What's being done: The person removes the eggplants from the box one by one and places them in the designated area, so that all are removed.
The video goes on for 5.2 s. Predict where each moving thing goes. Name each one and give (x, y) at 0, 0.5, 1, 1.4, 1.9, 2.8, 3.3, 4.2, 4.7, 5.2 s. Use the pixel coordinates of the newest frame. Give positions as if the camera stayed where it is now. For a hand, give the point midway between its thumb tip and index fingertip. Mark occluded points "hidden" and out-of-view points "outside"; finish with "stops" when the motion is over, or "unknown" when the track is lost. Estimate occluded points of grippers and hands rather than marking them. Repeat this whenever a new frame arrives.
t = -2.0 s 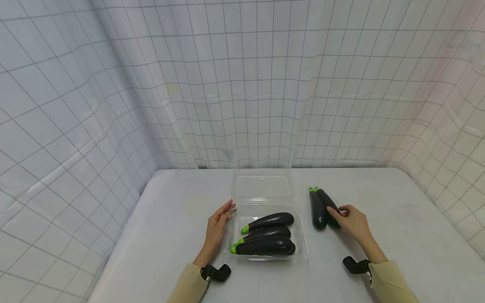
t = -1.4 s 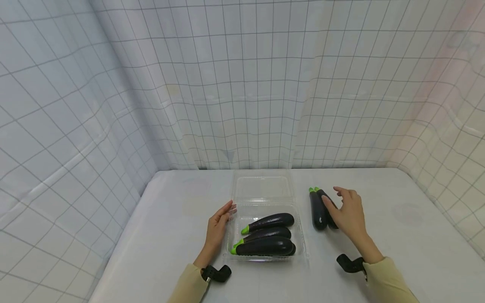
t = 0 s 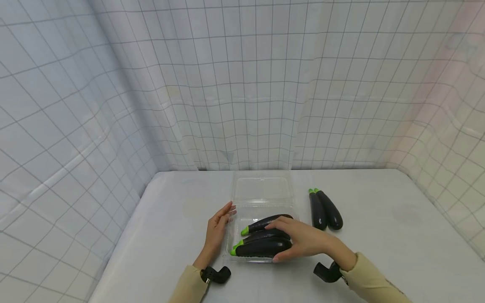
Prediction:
dark purple eggplant with green stem: (264, 247) (264, 247) (263, 246) (262, 247) (263, 246) (262, 237) (262, 229) (273, 210) (288, 200) (320, 187)
right hand: (262, 242) (260, 247) (260, 250) (258, 248) (258, 247) (258, 240) (260, 231) (270, 215) (285, 206) (316, 192)

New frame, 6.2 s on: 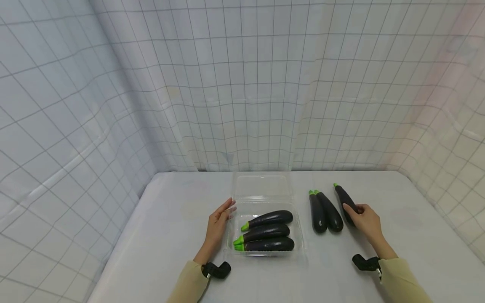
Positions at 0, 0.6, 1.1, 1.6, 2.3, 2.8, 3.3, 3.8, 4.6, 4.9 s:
right hand: (343, 206) (341, 208) (340, 209) (340, 209) (343, 206) (334, 195) (309, 193) (281, 208) (269, 232) (269, 236)

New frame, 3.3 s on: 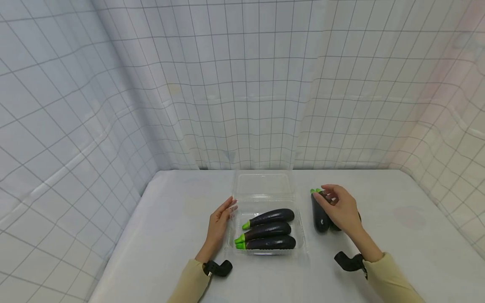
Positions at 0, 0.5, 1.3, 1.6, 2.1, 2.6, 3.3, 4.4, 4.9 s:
dark purple eggplant with green stem: (268, 243) (268, 243) (268, 243) (268, 243) (266, 244) (266, 242) (266, 242) (265, 239) (266, 230)
right hand: (310, 192) (282, 207) (270, 230) (271, 234) (269, 243) (269, 242) (267, 239) (267, 238) (268, 231)

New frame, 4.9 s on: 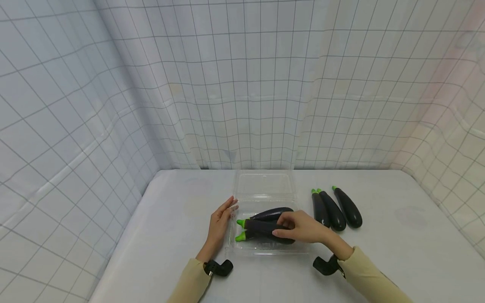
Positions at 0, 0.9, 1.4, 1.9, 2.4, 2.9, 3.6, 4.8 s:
dark purple eggplant with green stem: (267, 230) (276, 205) (290, 194) (306, 187) (324, 181) (343, 179) (359, 189) (361, 204)
right hand: (269, 231) (277, 211) (290, 200) (305, 193) (324, 189) (342, 188) (357, 194) (359, 209)

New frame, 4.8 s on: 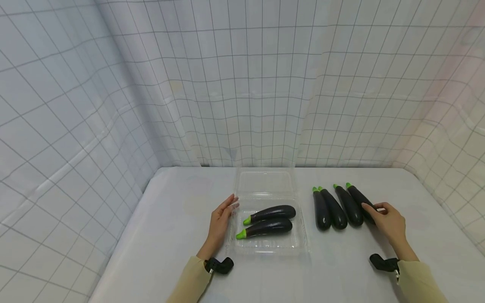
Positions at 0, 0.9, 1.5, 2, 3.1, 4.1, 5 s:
right hand: (360, 207) (361, 209) (361, 210) (363, 202) (308, 190) (270, 209) (263, 219)

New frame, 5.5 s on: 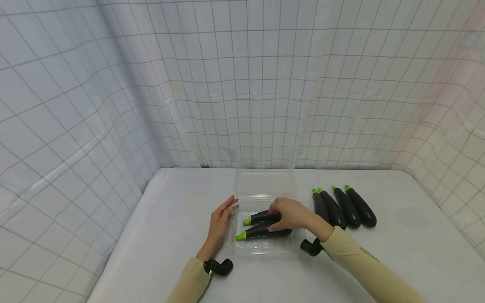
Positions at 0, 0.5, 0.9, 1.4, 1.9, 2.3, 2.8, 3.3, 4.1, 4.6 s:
dark purple eggplant with green stem: (266, 230) (265, 230) (265, 230) (265, 232) (265, 233) (266, 232) (266, 231) (267, 226) (270, 205) (282, 189)
right hand: (262, 223) (263, 225) (262, 227) (262, 230) (263, 233) (262, 232) (262, 232) (262, 227) (266, 211) (278, 194)

